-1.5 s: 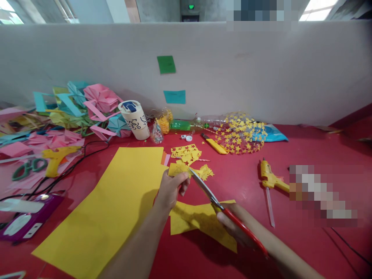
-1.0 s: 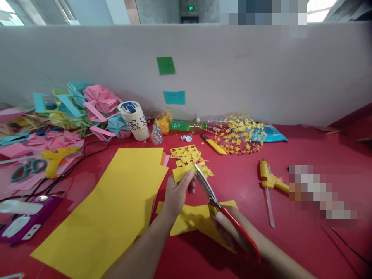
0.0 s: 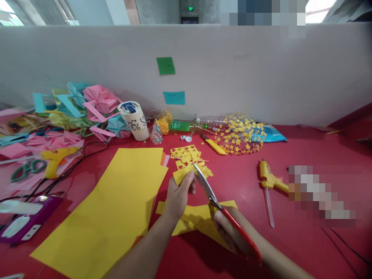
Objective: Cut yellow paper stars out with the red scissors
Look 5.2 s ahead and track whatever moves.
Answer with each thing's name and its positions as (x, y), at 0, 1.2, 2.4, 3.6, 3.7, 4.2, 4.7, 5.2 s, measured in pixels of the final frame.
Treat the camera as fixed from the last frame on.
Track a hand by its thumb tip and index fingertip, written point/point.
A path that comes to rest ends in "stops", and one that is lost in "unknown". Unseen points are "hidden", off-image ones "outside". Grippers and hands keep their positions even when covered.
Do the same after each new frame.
small yellow paper piece with star cutouts: (183, 174) (182, 160) (188, 161) (189, 162) (188, 162) (182, 164) stops
left hand: (191, 172)/(195, 185) (187, 169)/(189, 176) (188, 170)/(189, 177) (187, 170)/(187, 178) (186, 169)/(187, 178) (190, 173)/(191, 185) stops
right hand: (210, 209)/(218, 227) (209, 211)/(223, 222) (212, 215)/(225, 225) (210, 211)/(227, 222) (210, 211)/(227, 221) (213, 214)/(225, 225) (213, 218)/(224, 228) (210, 209)/(223, 224)

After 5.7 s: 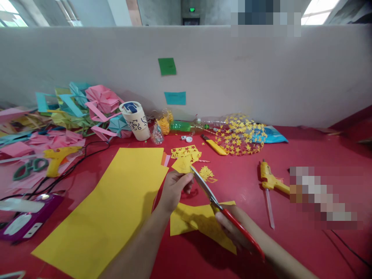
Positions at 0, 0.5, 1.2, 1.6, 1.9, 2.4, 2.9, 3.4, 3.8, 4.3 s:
small yellow paper piece with star cutouts: (183, 165) (192, 160) (198, 166) (198, 168) (198, 169) (199, 169) (197, 166) (197, 162) stops
left hand: (192, 173)/(192, 186) (186, 168)/(186, 174) (187, 170)/(188, 177) (188, 171)/(188, 178) (188, 170)/(188, 177) (187, 171)/(187, 178) (186, 169)/(186, 175) (191, 172)/(190, 178) stops

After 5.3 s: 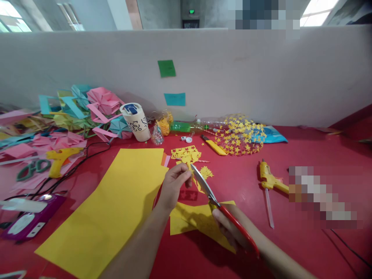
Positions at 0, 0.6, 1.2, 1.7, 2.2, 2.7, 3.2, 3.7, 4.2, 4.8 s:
red-handled scissors: (220, 206) (237, 179) (236, 180) (244, 180) (226, 197) (222, 202) stops
small yellow paper piece with star cutouts: (196, 180) (200, 194) (214, 195) (218, 191) (193, 165) (190, 161) (192, 164) stops
left hand: (190, 171)/(190, 177) (201, 177)/(205, 179) (221, 186)/(223, 182) (221, 191)/(213, 199) (194, 167)/(192, 175) (188, 163)/(190, 170) (193, 166)/(196, 176) (195, 168)/(196, 173) stops
right hand: (209, 210)/(220, 224) (227, 185)/(224, 197) (223, 192)/(226, 200) (228, 190)/(231, 195) (220, 212)/(228, 212) (215, 215)/(228, 217) (216, 210)/(226, 214) (216, 212)/(228, 217) (216, 211)/(228, 216) (218, 206)/(230, 217)

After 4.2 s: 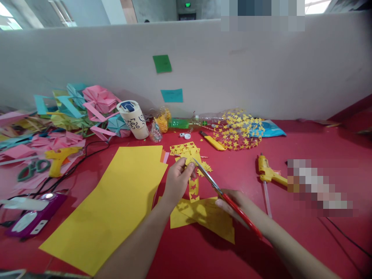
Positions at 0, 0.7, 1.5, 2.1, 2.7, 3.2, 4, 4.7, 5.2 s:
small yellow paper piece with star cutouts: (192, 160) (192, 161) (191, 161) (191, 161) (191, 160) (192, 160) (191, 159) (192, 159) (199, 155)
left hand: (194, 163)/(195, 169) (195, 164)/(195, 168) (194, 164)/(195, 167) (194, 164)/(194, 167) (194, 164)/(195, 168) (192, 163)/(189, 169) (194, 164)/(193, 173) (191, 163)/(189, 172) (193, 166)/(199, 176)
right hand: (215, 204)/(226, 209) (216, 199)/(228, 209) (215, 202)/(226, 211) (215, 199)/(226, 211) (215, 198)/(228, 210) (214, 202)/(227, 211) (209, 205)/(220, 214) (211, 202)/(224, 213) (217, 193)/(224, 211)

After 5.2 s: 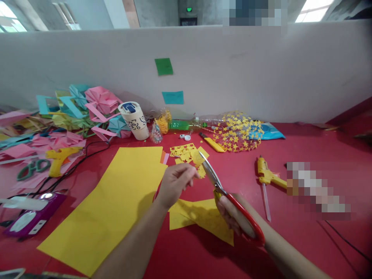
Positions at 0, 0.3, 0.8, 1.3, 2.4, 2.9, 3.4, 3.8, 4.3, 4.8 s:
red-handled scissors: (224, 193) (225, 194) (220, 198) (221, 200) (221, 200) (221, 199) stops
small yellow paper piece with star cutouts: (199, 157) (197, 157) (183, 157) (183, 159) (182, 161) (182, 164) (183, 164) (183, 163) (183, 163) (186, 159)
left hand: (193, 167)/(199, 177) (203, 169)/(207, 182) (187, 160)/(189, 168) (187, 163)/(185, 173) (186, 164)/(183, 172) (194, 164)/(194, 176) (194, 166)/(195, 180) (194, 167)/(194, 180) (195, 167)/(194, 180) (190, 162)/(191, 171)
right hand: (216, 195)/(223, 213) (221, 196)/(224, 215) (212, 204)/(223, 214) (213, 208)/(223, 217) (212, 206)/(226, 217) (215, 205)/(221, 217) (209, 204)/(221, 215) (211, 203)/(223, 216) stops

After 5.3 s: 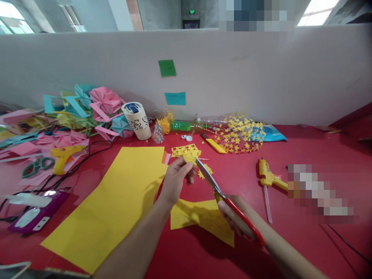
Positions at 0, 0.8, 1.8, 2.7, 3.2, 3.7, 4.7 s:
left hand: (193, 163)/(193, 169) (190, 161)/(190, 168) (190, 162)/(189, 166) (189, 162)/(189, 168) (188, 163)/(187, 171) (191, 166)/(192, 174) (192, 169)/(190, 178)

